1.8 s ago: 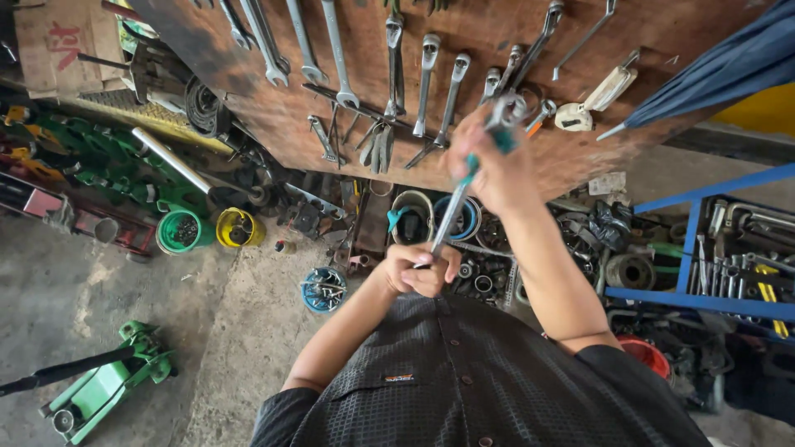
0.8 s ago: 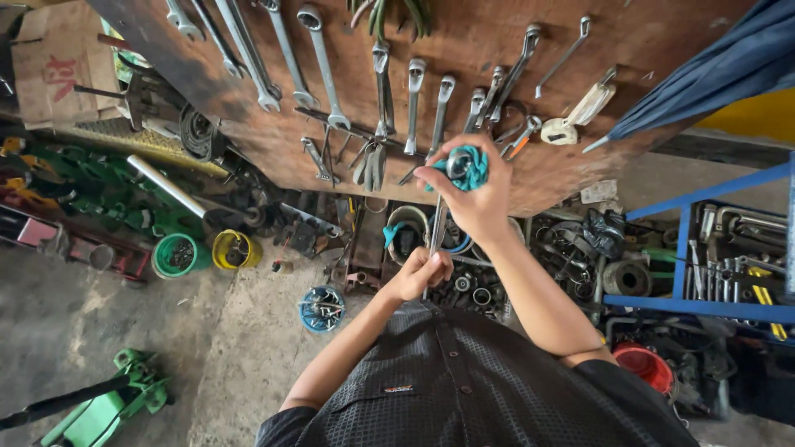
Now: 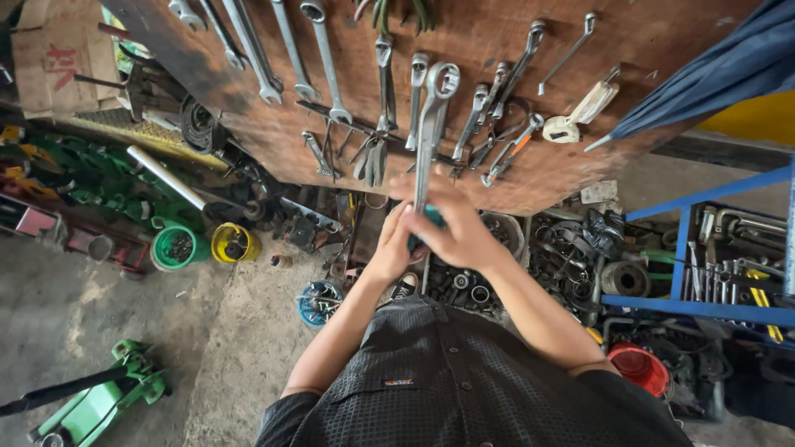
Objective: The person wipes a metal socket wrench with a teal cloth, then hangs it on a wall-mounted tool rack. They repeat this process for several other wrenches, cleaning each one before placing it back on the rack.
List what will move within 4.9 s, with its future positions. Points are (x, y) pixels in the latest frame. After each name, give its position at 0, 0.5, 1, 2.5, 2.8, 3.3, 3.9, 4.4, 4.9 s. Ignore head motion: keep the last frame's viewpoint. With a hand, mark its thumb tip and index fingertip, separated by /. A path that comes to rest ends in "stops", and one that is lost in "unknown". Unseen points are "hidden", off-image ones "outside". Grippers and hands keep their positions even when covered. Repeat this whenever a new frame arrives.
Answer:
teal cloth: (427, 223) (419, 223) (426, 246) hidden (388, 152) (343, 120) (444, 219) (457, 242) (470, 243)
silver double-ended ring wrench: (427, 155) (487, 134) (465, 130) (427, 201) (410, 193) (391, 189) (511, 105) (664, 129) (730, 141)
left hand: (409, 211)/(431, 209) (430, 225)/(419, 214) (458, 256)/(454, 241) (442, 197)/(438, 182) (395, 147)/(377, 135) (313, 106)/(331, 117) (458, 213)/(448, 211) (459, 230)/(453, 232) (473, 233)/(467, 234)
right hand: (406, 216)/(397, 199) (471, 155)/(460, 157) (458, 161)/(445, 164) (433, 220)/(433, 214) (433, 221)/(438, 233) (428, 235)/(440, 252) (504, 180)/(489, 185) (642, 182)/(616, 177) (703, 184)/(671, 179)

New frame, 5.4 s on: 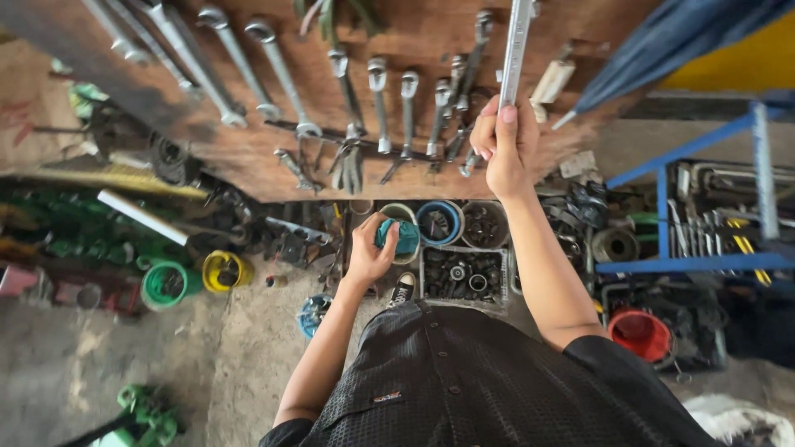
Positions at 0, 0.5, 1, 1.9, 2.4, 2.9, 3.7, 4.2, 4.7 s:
teal cloth: (397, 236) (340, 257) (310, 278) (339, 254) (376, 241) (399, 241) (406, 244) (407, 239) (399, 237)
silver double-ended ring wrench: (514, 52) (368, 59) (231, 113) (296, 111) (390, 140) (435, 162) (497, 77) (492, 70) (467, 107)
left hand: (396, 224)/(392, 228) (331, 248)/(326, 255) (300, 268)/(296, 276) (333, 244)/(328, 252) (373, 233)/(367, 233) (399, 230)/(392, 232) (405, 231)/(399, 233) (406, 226)/(404, 227) (398, 225)/(395, 225)
right hand: (514, 109)/(492, 116) (385, 109)/(372, 121) (281, 169)/(272, 179) (334, 181)/(328, 177) (403, 199)/(404, 197) (437, 212)/(438, 216) (477, 150)/(480, 154) (477, 135)/(475, 139) (461, 159)/(455, 170)

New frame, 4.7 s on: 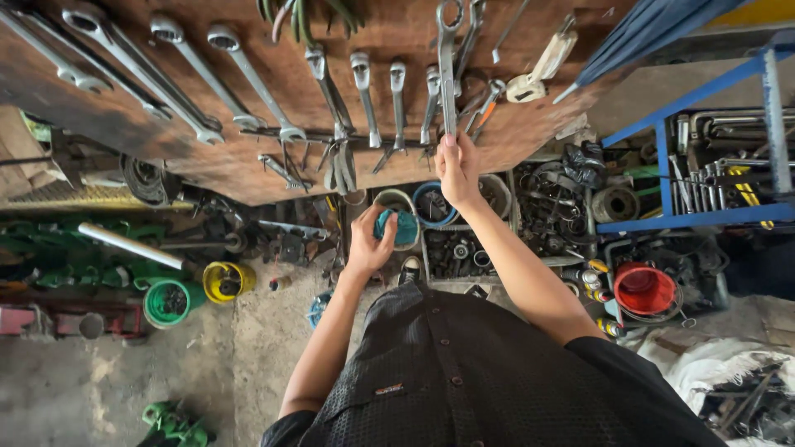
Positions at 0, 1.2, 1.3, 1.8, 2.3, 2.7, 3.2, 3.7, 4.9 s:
teal cloth: (396, 227) (393, 223) (393, 224) (399, 219) (400, 219) (392, 222) (389, 226) (378, 230) (484, 227)
silver double-ended ring wrench: (447, 81) (415, 125) (415, 124) (451, 145) (418, 139) (419, 123) (408, 104) (406, 104) (458, 126)
left hand: (394, 215)/(391, 215) (390, 212)/(384, 214) (391, 213)/(385, 216) (395, 207)/(390, 210) (397, 208)/(391, 211) (388, 210)/(384, 215) (387, 217)/(381, 219) (374, 224)/(369, 228) (451, 105)/(417, 101)
right hand: (449, 137)/(443, 149) (430, 172)/(433, 188) (428, 171)/(431, 187) (441, 186)/(438, 185) (431, 184)/(433, 181) (431, 170)/(434, 167) (411, 147)/(415, 147) (405, 142)/(412, 138) (492, 224)/(483, 213)

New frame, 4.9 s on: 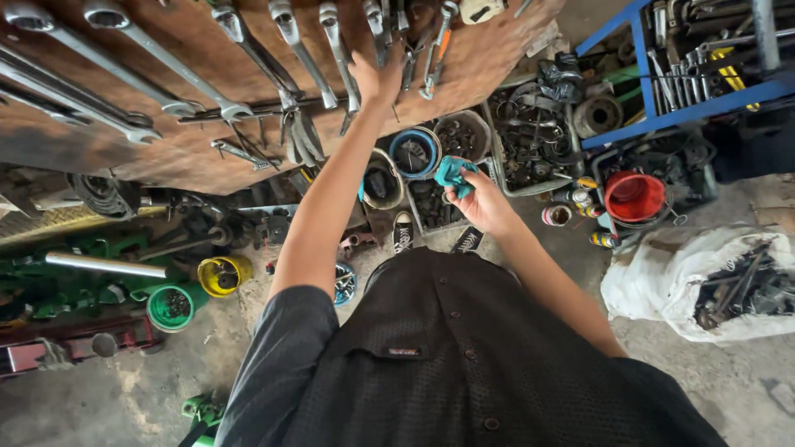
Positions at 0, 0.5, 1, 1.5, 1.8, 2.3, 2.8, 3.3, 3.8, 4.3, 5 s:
teal cloth: (455, 175) (469, 173) (463, 173) (456, 173) (451, 193) (438, 210) (438, 205) (492, 152) (580, 66) (500, 163) (487, 172)
silver double-ended ring wrench: (401, 15) (387, 23) (391, 62) (428, 167) (439, 187) (420, 183) (460, 202) (534, 135) (559, 142) (581, 113) (576, 98)
left hand: (397, 45)/(360, 49) (369, 41)/(360, 48) (377, 53)/(367, 59) (424, 131)/(414, 133) (438, 115)/(434, 125) (408, 83)/(412, 106) (443, 102)/(443, 121) (484, 198)/(491, 205) (479, 199)/(482, 215) (487, 185)/(488, 208) (473, 185)/(486, 163)
right hand: (462, 170)/(451, 161) (476, 168)/(469, 165) (471, 165)/(463, 169) (465, 172)/(459, 155) (436, 197)/(433, 187) (423, 224)/(417, 205) (425, 197)/(418, 208) (482, 123)/(475, 141) (583, 25)/(562, 47) (494, 139)/(481, 165) (475, 187)/(464, 161)

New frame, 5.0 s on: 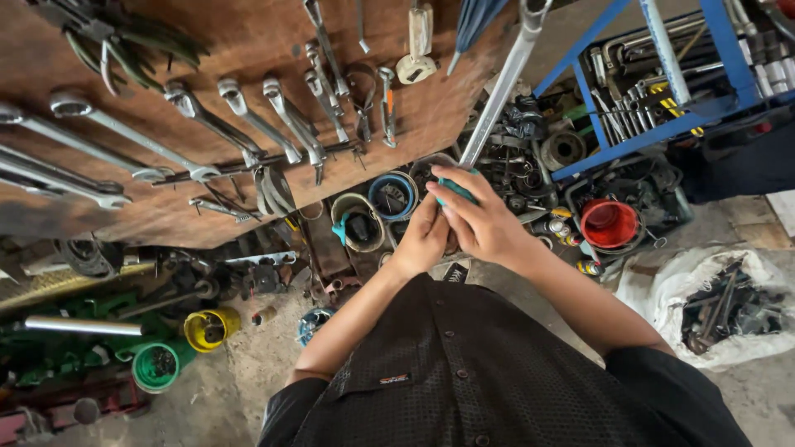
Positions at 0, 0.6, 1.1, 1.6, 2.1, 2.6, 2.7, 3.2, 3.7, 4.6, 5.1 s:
teal cloth: (455, 192) (455, 179) (559, 56) (571, 56) (538, 85) (435, 166) (435, 166) (461, 152) (441, 195) (490, 153) (530, 149)
silver double-ended ring wrench: (491, 114) (500, 122) (498, 154) (494, 159) (495, 168) (435, 127) (433, 127) (460, 151) (436, 135) (406, 199) (474, 204)
left hand: (449, 208)/(458, 187) (445, 210)/(451, 218) (448, 227)/(455, 233) (447, 232)/(458, 242) (448, 234)/(459, 246) (424, 209)/(444, 212) (428, 211)/(448, 215) (447, 231)/(456, 244) (414, 195)/(403, 184) (399, 210)/(387, 213) (443, 244)/(432, 263)
right hand: (447, 208)/(431, 185) (446, 204)/(433, 189) (572, 35)/(547, 49) (583, 30)/(565, 42) (576, 72)/(545, 68) (453, 159)/(422, 159) (447, 160)/(423, 162) (485, 136)/(449, 137) (429, 196)/(424, 200) (460, 176)/(477, 156) (547, 134)/(530, 148)

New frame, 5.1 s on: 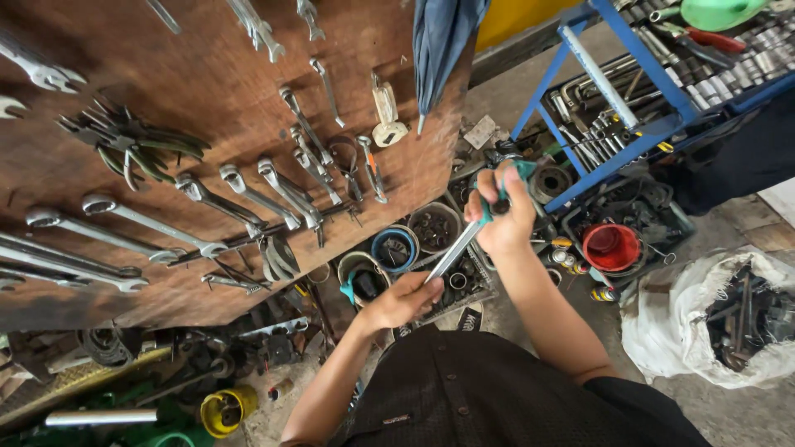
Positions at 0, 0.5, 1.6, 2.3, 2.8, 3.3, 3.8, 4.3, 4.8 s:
teal cloth: (503, 189) (482, 181) (476, 210) (489, 186) (446, 183) (376, 201) (392, 196) (426, 194) (440, 193)
silver double-ended ring wrench: (462, 242) (445, 228) (421, 231) (436, 234) (409, 242) (363, 262) (375, 265) (398, 255) (413, 249)
left hand: (439, 283)/(431, 302) (434, 267)/(429, 280) (400, 262)/(399, 256) (428, 266)/(430, 264) (411, 274)/(407, 279) (375, 296)/(372, 308) (383, 298)/(383, 306) (403, 292)/(405, 296) (411, 287)/(406, 297)
right hand: (516, 174)/(504, 188) (468, 177)/(472, 182) (462, 190)/(474, 213) (484, 187)/(499, 157) (453, 193)/(448, 181) (390, 212)/(382, 199) (403, 209)/(398, 209) (435, 205)/(427, 191) (458, 206)/(451, 196)

